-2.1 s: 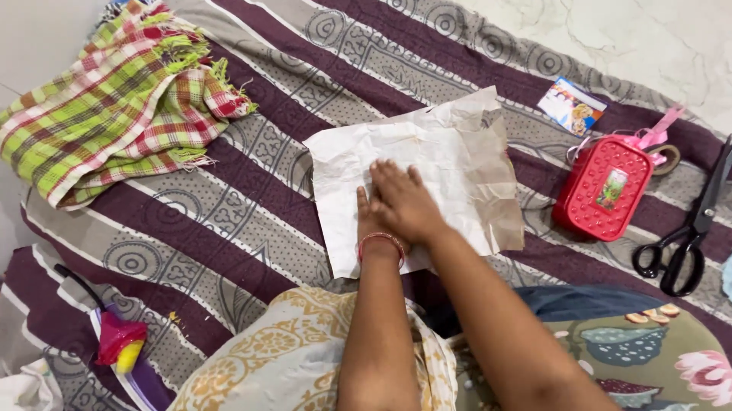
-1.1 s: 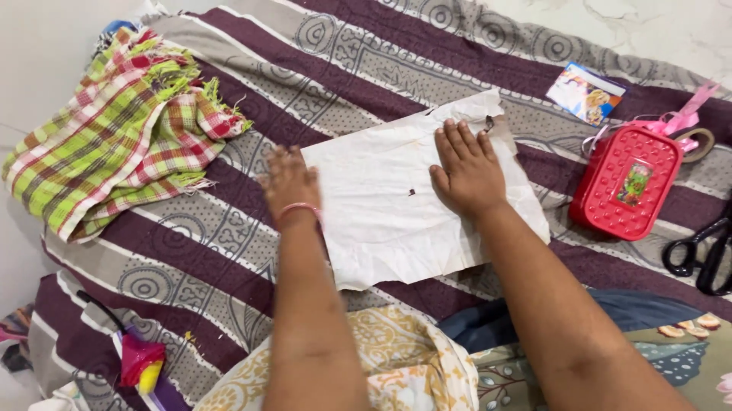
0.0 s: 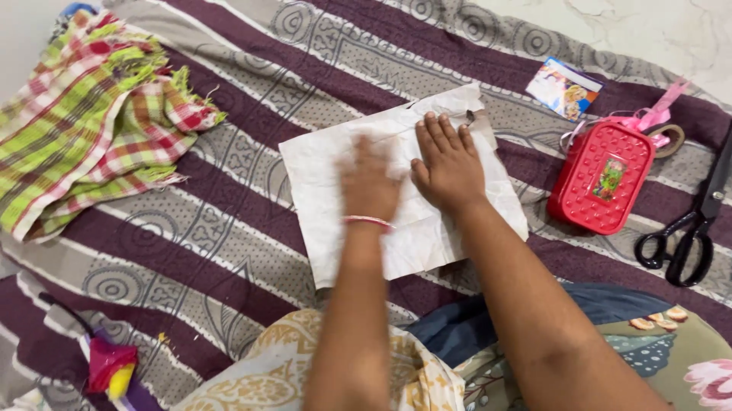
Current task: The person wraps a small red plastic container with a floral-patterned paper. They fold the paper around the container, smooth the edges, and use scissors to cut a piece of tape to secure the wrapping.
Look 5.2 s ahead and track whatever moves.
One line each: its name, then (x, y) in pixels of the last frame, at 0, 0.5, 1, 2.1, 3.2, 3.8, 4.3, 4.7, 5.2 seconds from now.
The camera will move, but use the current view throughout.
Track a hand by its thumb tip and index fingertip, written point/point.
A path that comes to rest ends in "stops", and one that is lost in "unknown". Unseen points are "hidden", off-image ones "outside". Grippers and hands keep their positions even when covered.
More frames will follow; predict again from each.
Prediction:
left hand: (396, 173)/(373, 143) (298, 154)/(272, 133) (373, 208)/(348, 180) (352, 204)/(324, 177) (353, 201)/(323, 180) (317, 155)/(289, 135) (377, 188)/(352, 162) (370, 201)/(338, 178) (359, 214)/(330, 199)
right hand: (416, 161)/(421, 122) (416, 164)/(421, 125) (416, 162)/(419, 126) (410, 203)/(431, 161) (390, 175)/(405, 137) (398, 170)/(403, 136) (401, 190)/(404, 154) (446, 185)/(473, 146) (445, 190)/(480, 152)

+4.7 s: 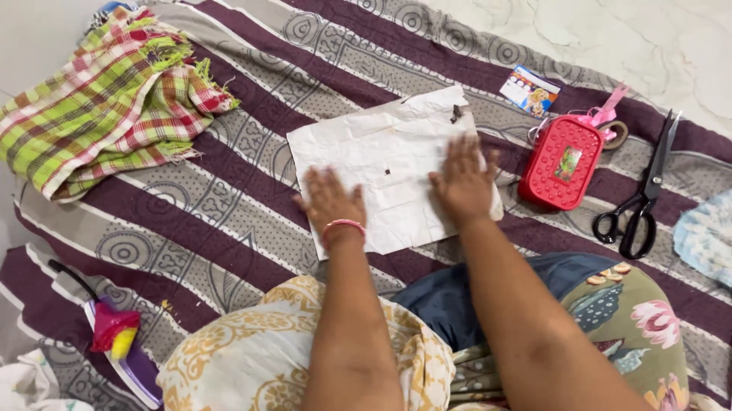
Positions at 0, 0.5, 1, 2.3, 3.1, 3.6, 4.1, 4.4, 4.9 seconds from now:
left hand: (361, 185)/(332, 165) (352, 196)/(325, 183) (350, 188)/(384, 214) (381, 195)/(361, 170) (385, 183)/(365, 164) (361, 140)/(340, 117) (365, 176)/(338, 155) (376, 189)/(358, 165) (374, 188)/(358, 163)
right hand: (429, 170)/(452, 136) (428, 173)/(458, 140) (458, 171)/(446, 207) (422, 158)/(443, 127) (403, 161)/(414, 129) (404, 159)/(415, 127) (397, 169)/(399, 140) (413, 168)/(424, 138) (386, 194)/(394, 161)

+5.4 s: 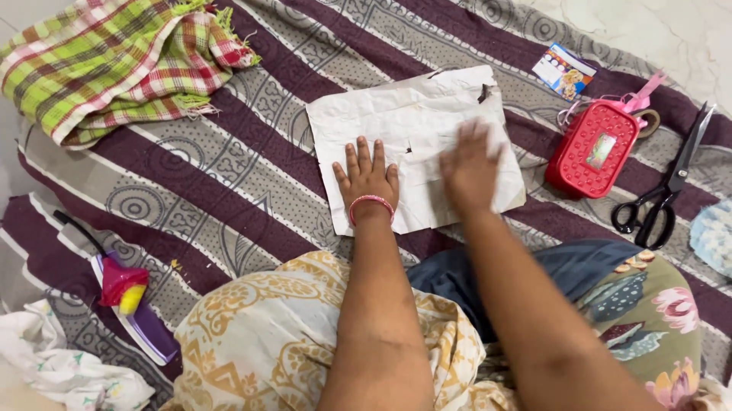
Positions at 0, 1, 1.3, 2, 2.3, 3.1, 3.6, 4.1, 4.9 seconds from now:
red plastic container: (595, 148) (595, 148) (595, 148) (595, 148) (595, 148) (586, 139) (428, 147) (416, 154) (429, 145)
black tape roll: (644, 122) (644, 122) (644, 122) (644, 122) (644, 122) (644, 122) (644, 122) (644, 122) (620, 121)
left hand: (393, 169)/(376, 142) (353, 146)/(332, 125) (412, 153)/(407, 119) (408, 149)/(404, 118) (361, 125)/(348, 100) (339, 178)/(297, 170) (328, 183)/(305, 180) (335, 166)/(328, 160) (451, 161)/(443, 136)
right hand: (439, 159)/(464, 128) (456, 146)/(480, 121) (414, 150)/(420, 120) (433, 122)/(448, 90) (433, 124)/(447, 92) (547, 147)/(609, 124) (406, 177)/(439, 135) (408, 187)/(424, 137) (597, 135)/(607, 124)

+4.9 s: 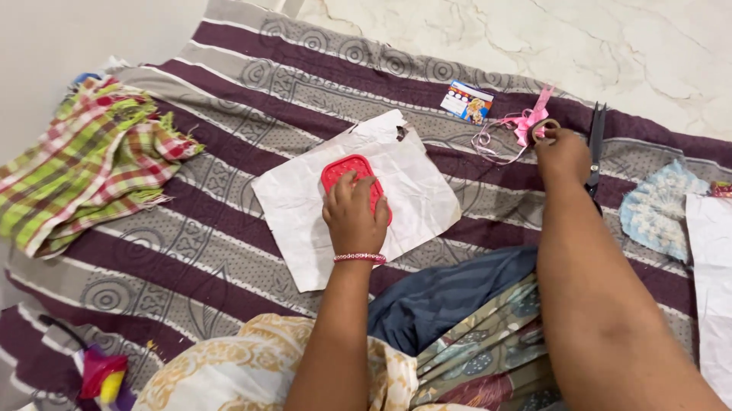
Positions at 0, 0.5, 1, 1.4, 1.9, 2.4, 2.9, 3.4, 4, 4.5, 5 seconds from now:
red plastic container: (356, 192) (366, 198) (371, 189) stops
black tape roll: (546, 131) (542, 112) (390, 202) (390, 217) (369, 217) (361, 233) (354, 216) (347, 221) (362, 216) (367, 215) (378, 216)
left hand: (384, 201)/(371, 180) (384, 192)/(374, 176) (414, 260)/(410, 222) (381, 227)/(383, 201) (381, 229)/(395, 223) (369, 227)/(374, 233) (377, 219)/(377, 212) (389, 238)/(372, 223) (394, 236)/(377, 225) (394, 236)/(380, 223) (394, 234)/(389, 222)
right hand: (536, 145)/(543, 133) (528, 127)/(537, 120) (411, 218)/(405, 205) (422, 229)/(405, 212) (407, 202)/(389, 194) (392, 230)/(383, 211) (382, 234)/(391, 221) (395, 228)/(397, 208) (396, 231)/(402, 221) (401, 224)/(407, 217) (409, 220)/(414, 214)

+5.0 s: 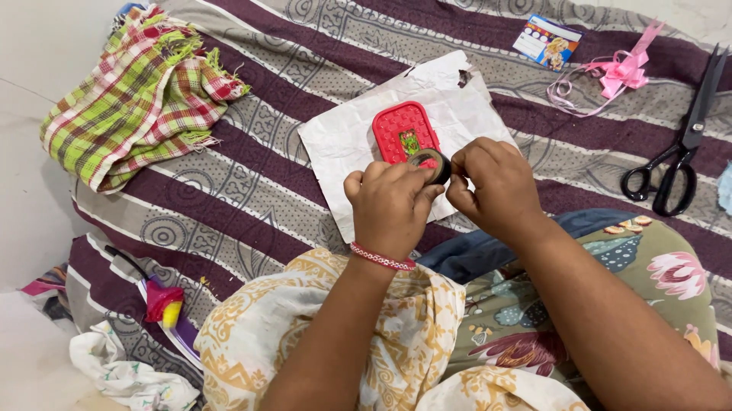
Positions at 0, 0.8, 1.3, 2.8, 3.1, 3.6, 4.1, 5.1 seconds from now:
black tape roll: (429, 167) (412, 166) (406, 160) (339, 143) (333, 138) (342, 148) (347, 150) (279, 204)
large black scissors: (687, 142) (687, 142) (687, 142) (584, 139) (466, 189) (465, 179) (470, 180) (479, 176)
left hand: (438, 190)/(432, 178) (432, 188)/(423, 176) (423, 177)/(412, 168) (357, 153)/(350, 141) (348, 146)/(342, 130) (360, 150)/(362, 138) (363, 154)/(367, 140) (282, 171)/(267, 161)
right hand: (454, 175)/(461, 168) (441, 172)/(445, 164) (466, 156)/(473, 142) (599, 159)/(580, 151) (483, 257)/(499, 184) (484, 248)/(501, 177) (489, 241)/(504, 177) (500, 209)/(517, 171)

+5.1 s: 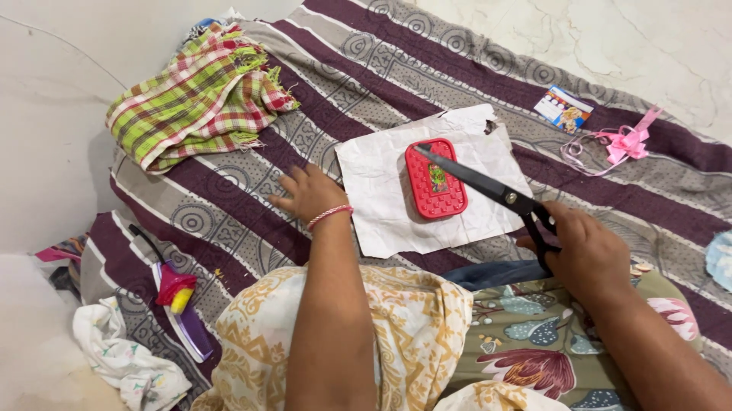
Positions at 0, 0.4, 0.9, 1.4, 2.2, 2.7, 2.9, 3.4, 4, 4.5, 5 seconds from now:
red floral wrapping paper with white back: (432, 183) (432, 183) (432, 183) (432, 183) (432, 183) (432, 183) (432, 183) (438, 176) (460, 174) stops
red plastic container: (436, 179) (436, 179) (436, 179) (436, 179) (436, 179) (425, 172) (432, 160) (432, 160) (432, 160) (432, 160) hidden
black tape roll: (326, 200) (302, 212) stops
large black scissors: (514, 201) (506, 206) (527, 183) (565, 174) (562, 169) stops
small piece of black tape: (422, 147) (410, 167) (383, 144) (375, 141) (445, 169) (447, 169) (434, 169) (434, 179) (439, 173) (459, 167) (460, 174)
left hand: (327, 174)/(315, 163) (400, 159)/(407, 169) (377, 144)/(384, 147) (368, 154)/(376, 143) (429, 191)/(446, 171) (408, 173)/(409, 168) (358, 191)/(339, 187) (377, 174)/(369, 166) (408, 178)/(410, 160) (437, 214)/(425, 154) (438, 216)/(421, 151)
right hand: (524, 238)/(546, 204) (535, 242)/(542, 208) (531, 235)/(564, 191) (565, 212)/(584, 185) (453, 175)/(449, 165) (454, 173)/(453, 171) (441, 174)/(444, 175) (436, 193)/(437, 188) (440, 187)/(441, 183) (467, 165)/(469, 165) (475, 159)/(477, 159)

